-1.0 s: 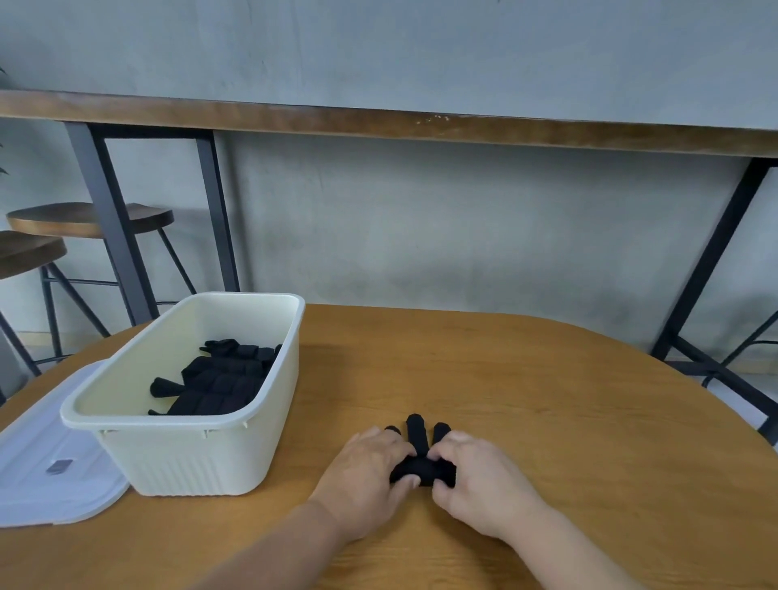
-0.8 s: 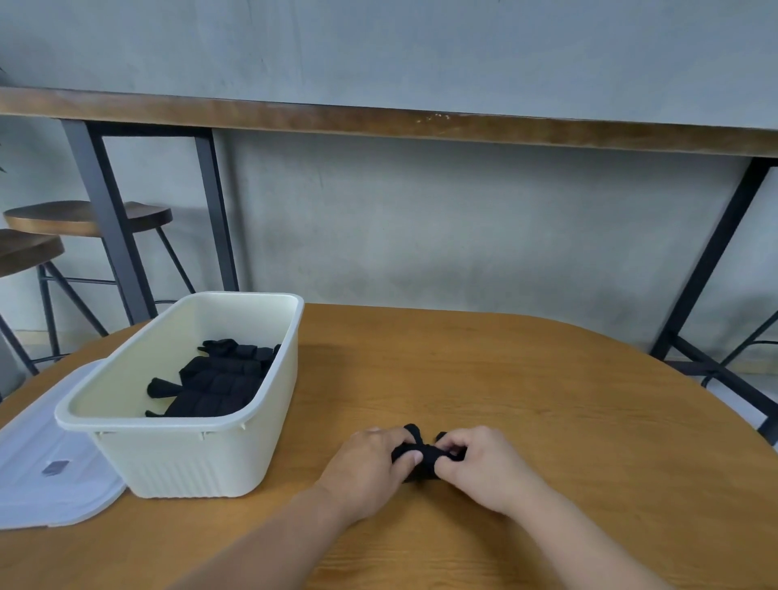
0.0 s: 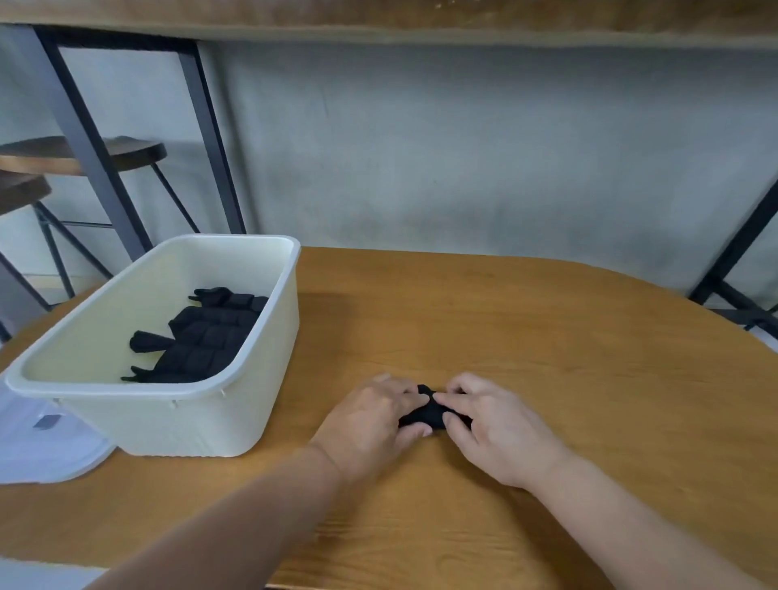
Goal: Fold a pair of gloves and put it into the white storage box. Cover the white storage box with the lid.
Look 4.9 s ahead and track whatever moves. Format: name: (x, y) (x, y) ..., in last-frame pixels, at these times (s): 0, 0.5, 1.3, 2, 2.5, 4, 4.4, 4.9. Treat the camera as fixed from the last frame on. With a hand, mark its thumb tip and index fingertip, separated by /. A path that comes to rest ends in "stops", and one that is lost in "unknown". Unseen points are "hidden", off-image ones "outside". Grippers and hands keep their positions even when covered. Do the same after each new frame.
pair of black gloves: (430, 411) (439, 409) (413, 276) (165, 397) hidden (147, 401) (147, 401) hidden
white plastic box lid: (39, 435) (39, 435) (39, 435) (39, 435) (39, 435) (98, 394) (28, 302) (160, 301)
left hand: (434, 419)/(435, 391) (425, 404)/(427, 398) (381, 290)/(382, 277) (142, 386)/(157, 396) (144, 404)/(162, 418) outside outside (45, 372)/(33, 382)
right hand: (441, 407)/(426, 385) (432, 412)/(422, 399) (398, 281)/(393, 284) (181, 381)/(174, 371) (192, 405)/(180, 397) (126, 286)/(146, 302) (93, 205)/(104, 216) (192, 207)/(188, 211)

